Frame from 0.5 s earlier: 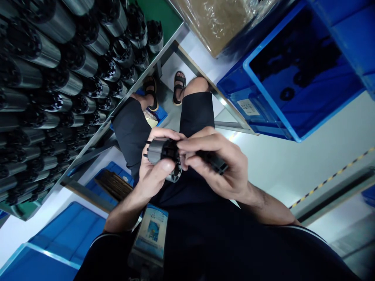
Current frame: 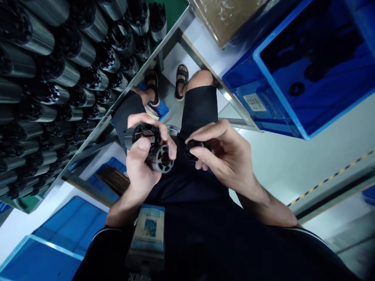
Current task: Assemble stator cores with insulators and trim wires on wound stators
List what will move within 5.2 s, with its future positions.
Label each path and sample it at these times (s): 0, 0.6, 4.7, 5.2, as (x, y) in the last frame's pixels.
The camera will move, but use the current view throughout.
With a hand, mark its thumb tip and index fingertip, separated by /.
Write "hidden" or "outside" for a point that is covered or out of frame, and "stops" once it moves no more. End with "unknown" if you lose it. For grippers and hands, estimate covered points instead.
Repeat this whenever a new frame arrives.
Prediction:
black plastic insulator caps: (197, 150) (175, 155) hidden hidden
left hand: (149, 131)/(153, 125) (117, 120)/(163, 119) (135, 76)/(147, 60) outside
right hand: (188, 154)/(193, 141) (176, 169)/(172, 143) unknown

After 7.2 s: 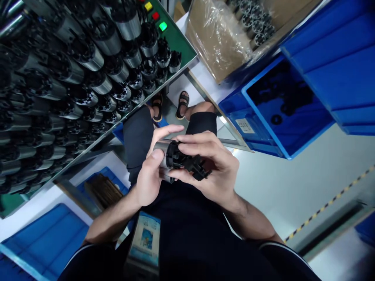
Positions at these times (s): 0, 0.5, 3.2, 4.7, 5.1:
pair of steel stator cores: (165, 158) (164, 154) (177, 149) (176, 152) (177, 153)
black plastic insulator caps: (190, 161) (212, 156) hidden hidden hidden
black plastic insulator rings: hidden hidden hidden (212, 149) (198, 150)
left hand: (158, 144)/(180, 130) (161, 139)/(172, 138) (182, 133)/(179, 141) (176, 149)/(179, 141) (173, 148)/(181, 140)
right hand: (166, 172)/(174, 151) (194, 167)/(189, 140) (257, 86)/(262, 86) (192, 174)/(211, 157) (182, 162)/(196, 152)

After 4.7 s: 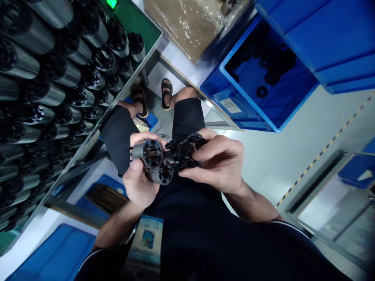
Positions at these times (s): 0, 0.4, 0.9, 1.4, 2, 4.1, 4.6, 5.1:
pair of steel stator cores: (152, 160) (154, 160) (156, 163) (150, 160) (137, 154) (96, 191) outside outside
black plastic insulator rings: (187, 151) (175, 153) (179, 156) (169, 154) (164, 160) hidden hidden hidden
left hand: (149, 158)/(155, 144) (145, 157)/(156, 144) (152, 169)/(164, 147) (158, 173)/(159, 145) (125, 143)/(138, 133) (118, 204)/(105, 178) outside outside
right hand: (171, 182)/(186, 163) (162, 168)/(171, 158) (161, 180)/(177, 162) (163, 175)/(167, 155) (168, 178)/(165, 171) unknown

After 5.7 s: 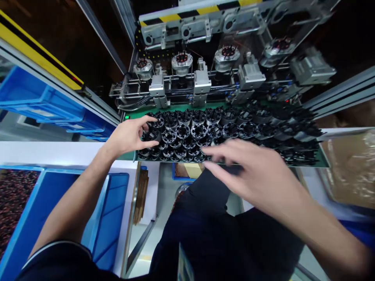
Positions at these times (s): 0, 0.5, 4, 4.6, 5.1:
right hand: (207, 162)/(200, 152) (171, 131)/(169, 125) outside unknown

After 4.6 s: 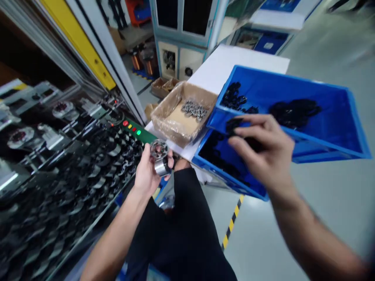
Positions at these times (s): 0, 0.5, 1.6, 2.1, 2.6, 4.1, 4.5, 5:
pair of steel stator cores: (161, 158) (129, 238) (125, 229) (126, 226) (128, 227) (172, 217) (177, 217) (160, 226)
black plastic insulator caps: (245, 134) (143, 234) (155, 244) (136, 239) (137, 239) hidden hidden hidden
black plastic insulator rings: hidden hidden hidden hidden hidden hidden (225, 150) (231, 163)
left hand: (152, 138)/(162, 148) (114, 217)/(142, 204) (111, 210)/(129, 209) (100, 210)/(131, 202) (104, 212)/(134, 203) (171, 201)/(177, 203) (178, 198)/(181, 203) (158, 212)/(165, 208)
right hand: (231, 135)/(233, 132) (138, 244)/(123, 227) (141, 258)/(147, 235) (136, 259)/(132, 227) (140, 258)/(136, 229) (235, 160)/(239, 156) (216, 151)/(220, 150) (221, 157)/(222, 156)

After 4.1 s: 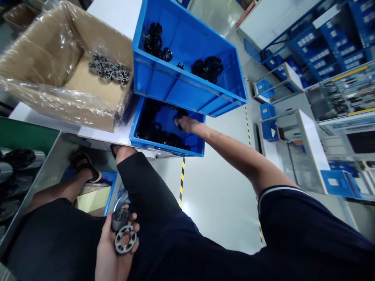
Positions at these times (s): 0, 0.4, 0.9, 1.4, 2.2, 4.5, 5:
pair of steel stator cores: (124, 231) (128, 231) outside hidden hidden hidden hidden
black plastic insulator rings: hidden (163, 123) (171, 137) hidden hidden hidden hidden
left hand: (116, 212)/(126, 208) (123, 209)/(130, 207) outside/(96, 254) unknown
right hand: (174, 130)/(176, 125) (155, 127)/(159, 124) (160, 134)/(160, 132) unknown

